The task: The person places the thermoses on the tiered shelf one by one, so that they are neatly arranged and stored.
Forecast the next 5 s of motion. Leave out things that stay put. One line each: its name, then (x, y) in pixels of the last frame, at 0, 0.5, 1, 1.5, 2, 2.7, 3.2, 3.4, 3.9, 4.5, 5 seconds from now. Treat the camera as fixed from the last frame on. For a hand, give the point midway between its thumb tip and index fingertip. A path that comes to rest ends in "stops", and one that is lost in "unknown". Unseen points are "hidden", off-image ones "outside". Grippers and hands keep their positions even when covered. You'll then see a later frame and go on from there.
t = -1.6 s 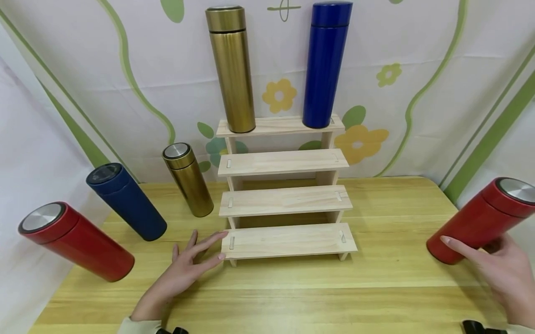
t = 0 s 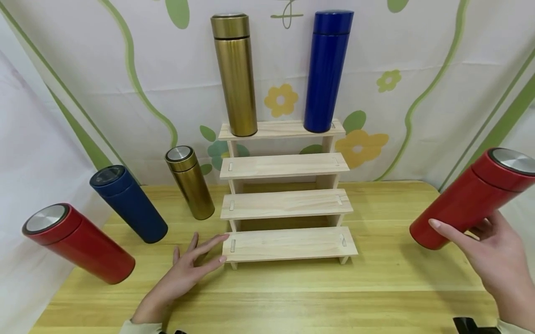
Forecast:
red thermos with silver top: (472, 197) (458, 180) (439, 166) (416, 150) (400, 133) (351, 112) (339, 115) stops
right hand: (452, 213) (437, 195) (419, 181) (397, 167) (381, 150) (338, 127) (328, 127) (327, 127) (327, 127) (331, 131) (368, 169)

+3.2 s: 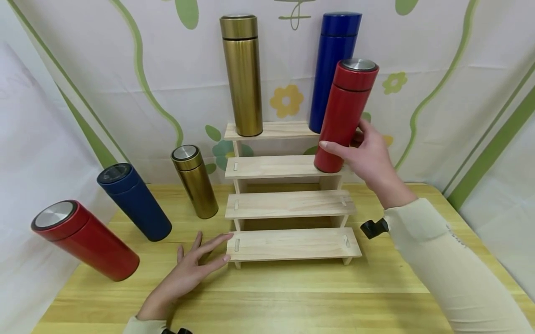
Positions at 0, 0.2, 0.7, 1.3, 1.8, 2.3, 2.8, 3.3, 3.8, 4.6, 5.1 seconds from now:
right hand: (333, 128) (332, 128) (332, 129) (337, 132) (373, 170) (367, 222) (355, 242) stops

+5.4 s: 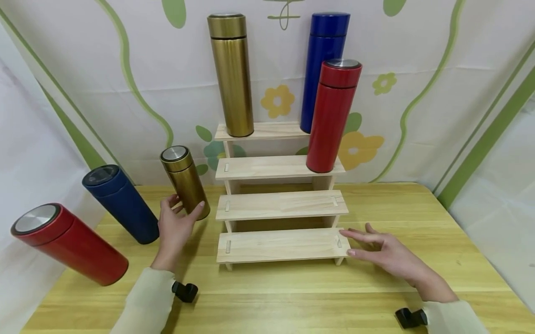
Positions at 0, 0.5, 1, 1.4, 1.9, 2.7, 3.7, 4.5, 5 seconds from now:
gold thermos: (186, 183) (186, 183) (186, 183) (186, 182) (186, 182) (186, 181) (184, 152) (183, 135) (193, 122)
left hand: (186, 199) (188, 195) (187, 190) (188, 187) (189, 187) (189, 185) (194, 161) (196, 146) (207, 135)

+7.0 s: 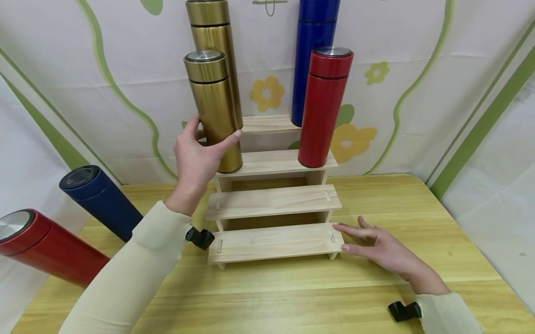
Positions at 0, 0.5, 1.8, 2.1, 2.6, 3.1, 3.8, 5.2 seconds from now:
left hand: (225, 120) (226, 122) (185, 135) (165, 152) (139, 183) (124, 201) (108, 208) (117, 219)

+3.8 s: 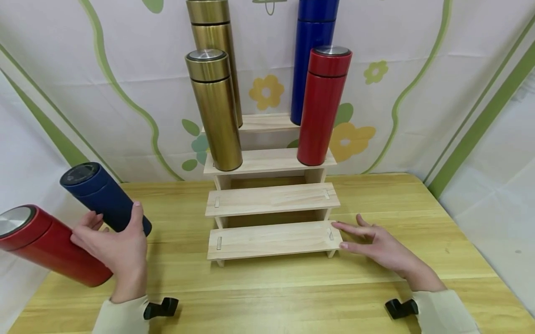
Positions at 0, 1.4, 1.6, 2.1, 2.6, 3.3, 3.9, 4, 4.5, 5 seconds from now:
matte navy blue thermos: (106, 199) (106, 201) (105, 201) (104, 202) (110, 200) (114, 187) (117, 182) (118, 181) (128, 182) (134, 182)
left hand: (109, 205) (117, 216) (117, 215) (115, 212) (119, 210) (130, 197) (136, 193) (138, 193) (148, 194) (153, 193)

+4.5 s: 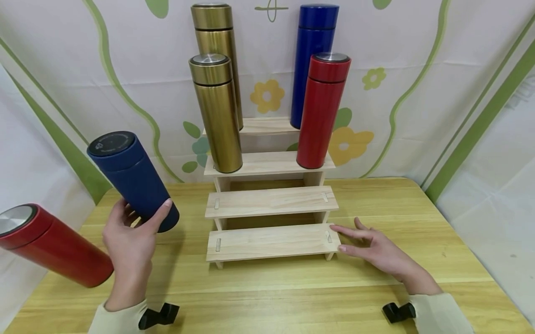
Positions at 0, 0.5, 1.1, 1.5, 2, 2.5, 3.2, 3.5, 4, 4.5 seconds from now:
matte navy blue thermos: (135, 181) (140, 180) (145, 172) (156, 164) (177, 154) (202, 151) (222, 163) (226, 165) (237, 164) (256, 160)
left hand: (149, 194) (154, 193) (164, 190) (176, 184) (195, 176) (216, 172) (232, 181) (235, 183) (243, 182) (259, 179)

